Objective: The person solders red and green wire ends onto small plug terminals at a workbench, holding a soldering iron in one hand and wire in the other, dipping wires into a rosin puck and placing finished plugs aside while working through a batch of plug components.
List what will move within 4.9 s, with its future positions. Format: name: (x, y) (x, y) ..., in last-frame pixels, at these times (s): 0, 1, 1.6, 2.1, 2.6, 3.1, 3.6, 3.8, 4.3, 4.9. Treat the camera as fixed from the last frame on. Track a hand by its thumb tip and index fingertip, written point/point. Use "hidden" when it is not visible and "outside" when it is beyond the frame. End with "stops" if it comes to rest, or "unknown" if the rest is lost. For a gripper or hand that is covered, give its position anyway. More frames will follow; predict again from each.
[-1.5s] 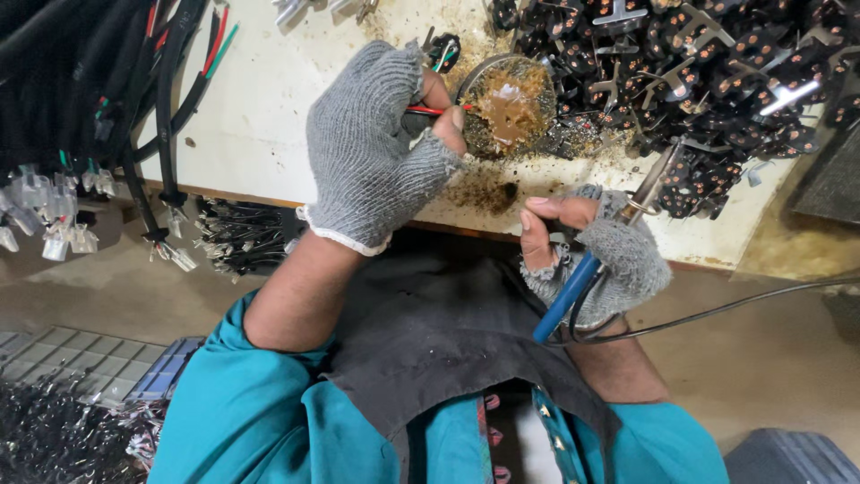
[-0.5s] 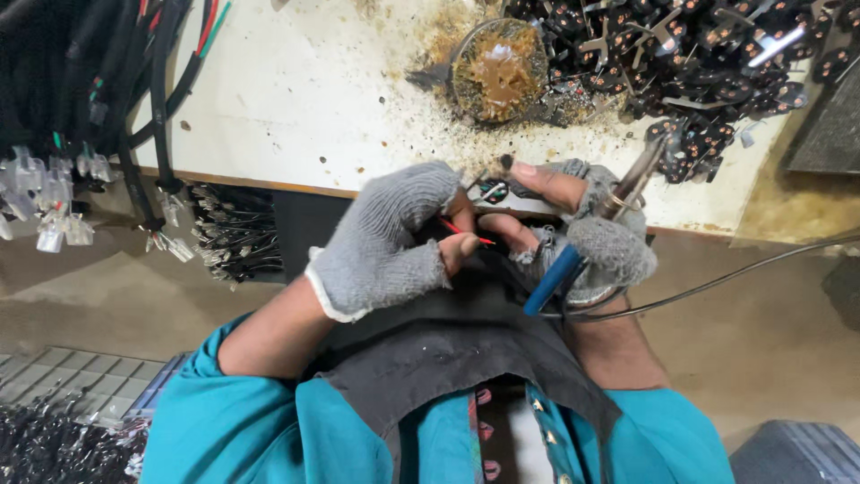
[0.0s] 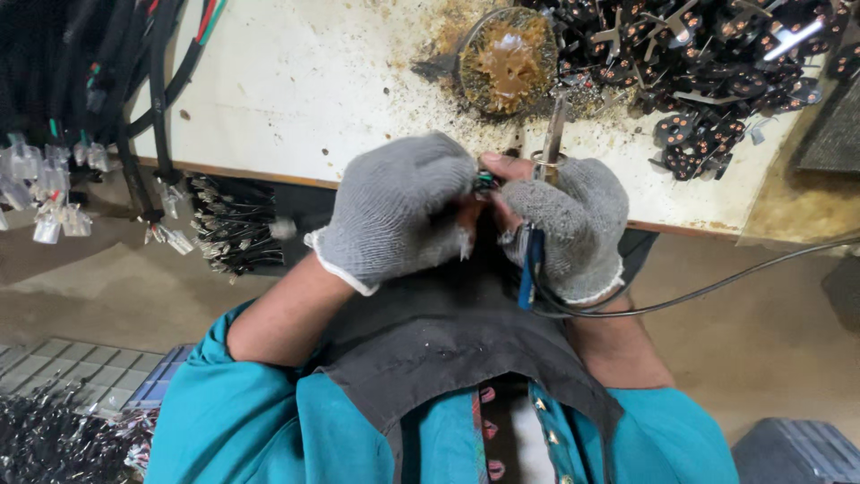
blue-handled soldering iron: (543, 202) (550, 187) (547, 257) (524, 256) (519, 258) (535, 256) (525, 261) (525, 262) (656, 231) (708, 141)
black cable with round plug: (480, 186) (475, 156) stops
left hand: (473, 211)/(464, 190) (465, 180)/(462, 155) (463, 189)/(457, 159) (462, 188)/(459, 150) (462, 178)/(458, 145) (459, 179)/(458, 144) (462, 173)/(458, 151) (464, 177)/(458, 152) (459, 176)/(458, 144) (460, 190)/(460, 152)
right hand: (499, 187)/(505, 189) (504, 177)/(513, 174) (502, 253)/(524, 215) (509, 232)/(514, 240) (495, 226)/(501, 257) (503, 244)/(507, 223) (502, 246)/(517, 255) (499, 254)/(507, 247) (633, 174)/(670, 186) (619, 76)/(705, 82)

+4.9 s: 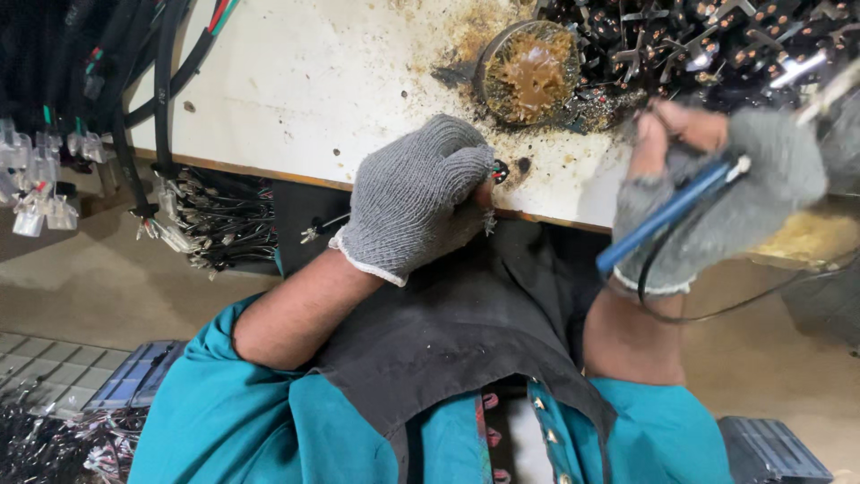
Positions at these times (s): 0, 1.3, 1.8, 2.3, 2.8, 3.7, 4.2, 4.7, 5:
blue-handled soldering iron: (719, 175) (530, 238) (591, 215) (585, 233) (591, 206) (569, 201) (644, 250) (598, 265) (630, 255)
black cable with round plug: (494, 172) (486, 177) (483, 173) (473, 211) hidden hidden hidden hidden hidden
black cable with red and green wires: (163, 105) (163, 105) (163, 105) (163, 105) (155, 101) (142, 93) (437, 247) (477, 244) (486, 238)
small round black plug: hidden (530, 174) (535, 169) (539, 161) (548, 172) (521, 166) (532, 172) stops
left hand: (480, 205)/(485, 171) (477, 196)/(474, 176) (470, 193)/(464, 176) (450, 233)/(457, 187) unknown
right hand: (639, 110)/(719, 123) (502, 229)/(527, 188) (530, 187)/(544, 196) (536, 183)/(519, 191) (571, 173)/(548, 156) (510, 183)/(530, 172) (517, 239)/(531, 216) (515, 250)/(505, 241) (529, 239)/(548, 221)

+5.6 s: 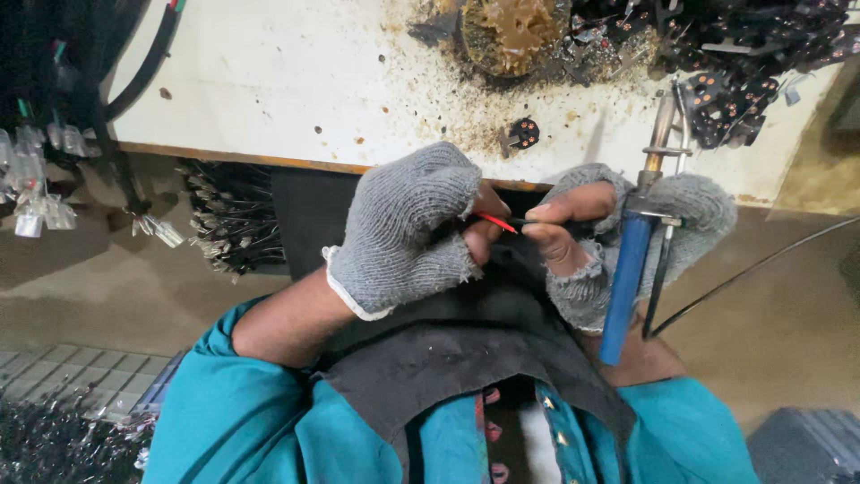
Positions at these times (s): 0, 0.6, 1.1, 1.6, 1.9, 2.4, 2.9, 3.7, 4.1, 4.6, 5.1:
blue-handled soldering iron: (640, 222) (658, 210) (611, 159) (584, 167) (616, 210) (582, 245) (561, 242) (585, 242) (559, 241) (565, 241) (591, 219)
black cable with red and green wires: (492, 219) (452, 197) (439, 67) (444, 151) (483, 161) (492, 162) (496, 167) (497, 164) stops
small round black plug: (523, 133) (523, 133) (529, 117) (513, 134) (519, 130) (523, 127) stops
left hand: (486, 235)/(485, 217) (483, 184)/(469, 170) (472, 69)/(450, 66) (486, 136)/(463, 131) (483, 171)/(484, 155) (497, 176)/(481, 151) (495, 178)/(486, 142) (495, 178)/(487, 142) (496, 178)/(494, 137) stops
right hand: (540, 222)/(552, 208) (542, 192)/(553, 189) (550, 134)/(547, 122) (503, 167)/(540, 159) (570, 234)/(589, 174) (542, 223)/(556, 209) (541, 208)/(559, 233) (554, 215)/(567, 202) (539, 211)/(556, 239) (538, 213)/(557, 225) (547, 204)/(568, 178)

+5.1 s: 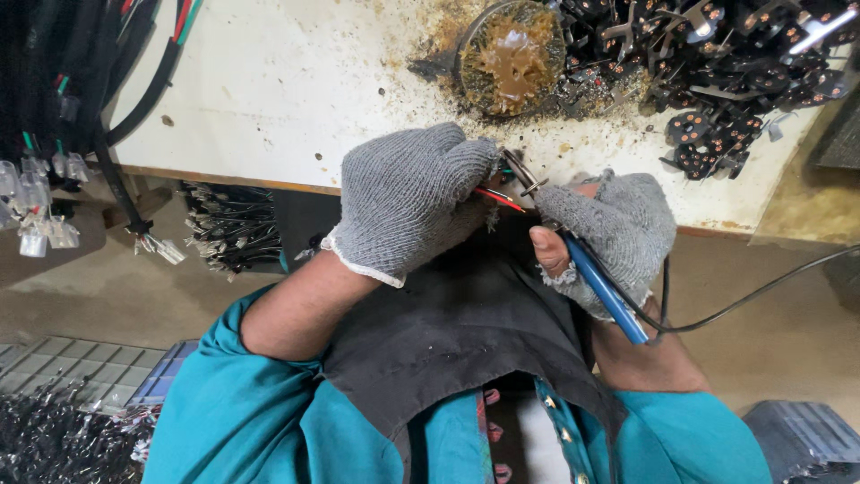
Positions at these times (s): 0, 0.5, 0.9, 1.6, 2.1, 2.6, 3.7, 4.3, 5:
blue-handled soldering iron: (574, 247) (570, 248) (613, 237) (607, 184) (611, 209) (632, 216) (608, 224) (671, 203) (659, 205)
black cable with red and green wires: (488, 192) (488, 190) (488, 186) (478, 181) (498, 205) (497, 212) (491, 215) (415, 71) (415, 70)
small round black plug: (508, 165) (507, 164) (507, 164) (504, 168) (521, 165) (520, 149) (502, 134) outside outside
left hand: (488, 204)/(482, 167) (488, 204)/(479, 168) (489, 197)/(478, 167) (472, 204)/(482, 161) (486, 213)/(484, 208) (487, 226)/(480, 206) (490, 230)/(485, 214) (451, 83)/(425, 83) (452, 86)/(422, 86)
right hand: (532, 232)/(552, 207) (534, 228)/(549, 212) (556, 234)/(568, 201) (523, 171)/(541, 161) (516, 220)/(587, 179) (526, 226)/(553, 208) (508, 224)/(521, 214) (569, 177)/(589, 175) (553, 169)/(569, 177)

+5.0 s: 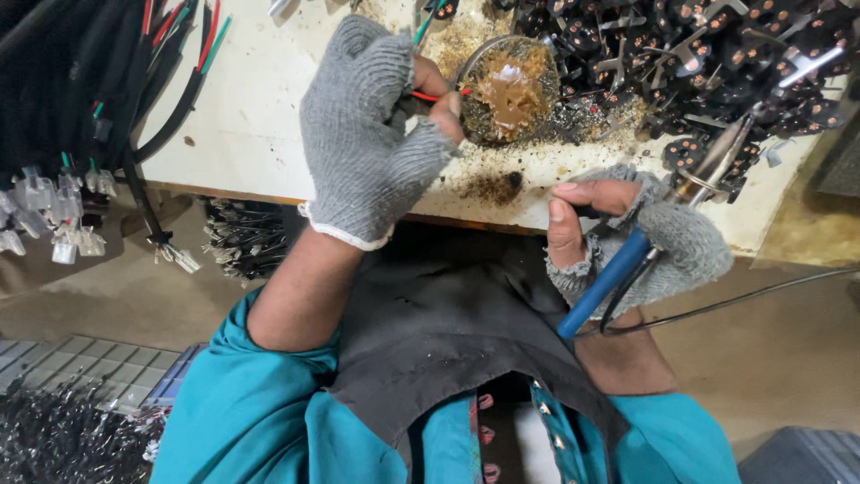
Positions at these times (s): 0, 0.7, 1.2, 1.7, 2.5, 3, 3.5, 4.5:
blue-handled soldering iron: (654, 229) (630, 260) (563, 216) (561, 218) (560, 277) (543, 281) stops
black cable with red and green wires: (419, 95) (468, 259) (479, 186) (482, 183) (487, 184) stops
small round black plug: (441, 5) (527, 215) (495, 190) stops
left hand: (455, 110)/(426, 111) (486, 301)/(470, 281) (466, 221)/(460, 208) (473, 214)/(463, 201) (479, 199)/(470, 183) (479, 215)/(480, 178) (483, 211)/(481, 176) (481, 218)/(479, 177)
right hand: (552, 191)/(567, 198) (517, 223)/(549, 195) (505, 194)/(513, 196) (515, 200)/(507, 176) (521, 250)/(533, 226) (521, 272)/(528, 252) stops

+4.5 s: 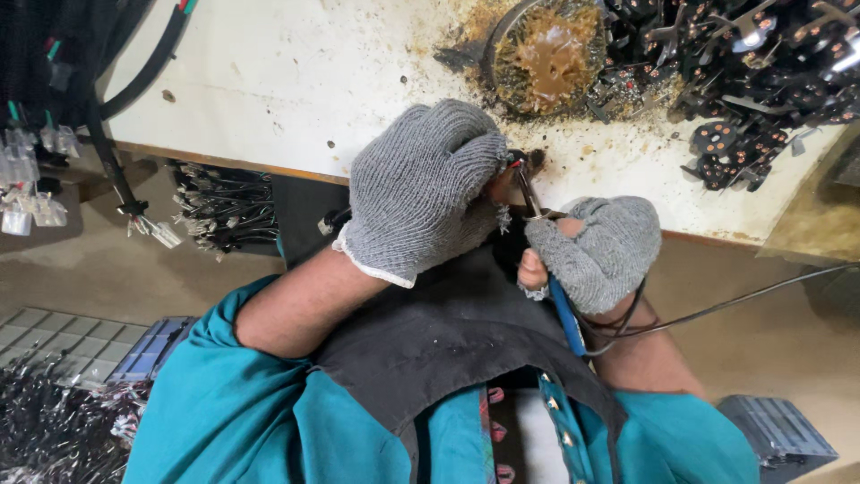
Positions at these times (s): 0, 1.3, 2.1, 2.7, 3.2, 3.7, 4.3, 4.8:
blue-handled soldering iron: (550, 262) (723, 288) (639, 220) (613, 226) (615, 181) (593, 197) (638, 210) (651, 208)
black cable with red and green wires: (509, 161) (505, 162) (506, 161) (507, 161) (502, 163) (507, 163) (505, 158) (449, 194)
small round black plug: (517, 160) (515, 162) (515, 162) (517, 161) (510, 163) (514, 163) (518, 162) (548, 173)
small round black plug: hidden hidden (564, 167) (532, 197) (540, 173) (549, 149) stops
left hand: (494, 195)/(499, 151) (487, 190)/(488, 167) (495, 180)/(487, 167) (491, 187)/(492, 154) (491, 188)/(486, 164) (491, 191)/(491, 155) (487, 184)/(483, 165) (427, 223)/(424, 173)
right hand: (523, 246)/(530, 236) (650, 215)/(694, 219) (570, 187)/(579, 194) (560, 209)/(562, 214) (552, 159)/(559, 154) (541, 174)/(553, 173) (527, 185)/(568, 158) (545, 191)/(575, 153)

